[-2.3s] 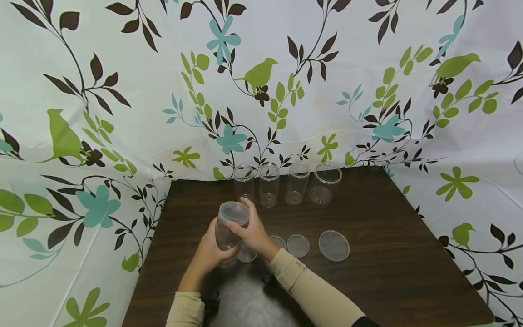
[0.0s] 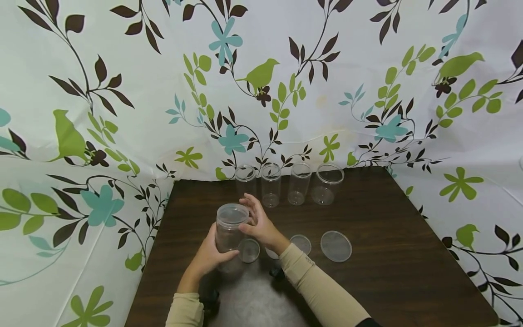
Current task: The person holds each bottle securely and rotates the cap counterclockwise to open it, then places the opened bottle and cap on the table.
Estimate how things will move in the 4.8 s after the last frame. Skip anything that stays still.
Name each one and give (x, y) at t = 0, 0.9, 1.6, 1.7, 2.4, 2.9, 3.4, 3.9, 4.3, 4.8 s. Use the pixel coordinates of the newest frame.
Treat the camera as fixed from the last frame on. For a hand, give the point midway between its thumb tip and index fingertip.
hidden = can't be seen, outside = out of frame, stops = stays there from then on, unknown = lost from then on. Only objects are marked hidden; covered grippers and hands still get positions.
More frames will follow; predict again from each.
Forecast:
right hand: (239, 210) (232, 215) (234, 212) (234, 213) (235, 214) (237, 215) (233, 215) (236, 212) (232, 214) (228, 218)

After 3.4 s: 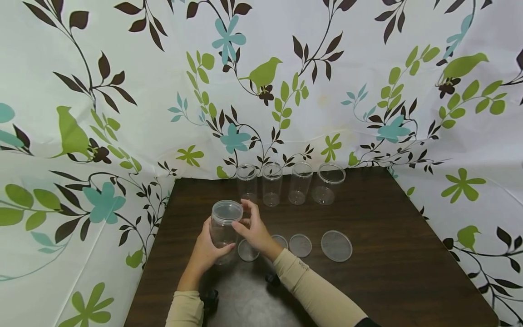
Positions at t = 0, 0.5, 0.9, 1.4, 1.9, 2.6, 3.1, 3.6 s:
clear plastic jar: (226, 235) (228, 237) (229, 238) (228, 239) (221, 236) (205, 221) (205, 205) (211, 197)
round translucent screw lid: (227, 211) (229, 213) (231, 215) (231, 216) (239, 207) (239, 212) (232, 237) (226, 253)
left hand: (220, 232) (222, 235) (226, 239) (224, 239) (216, 236) (199, 220) (199, 206) (205, 197)
right hand: (235, 214) (237, 211) (234, 213) (230, 217) (240, 213) (237, 211) (230, 238) (225, 263)

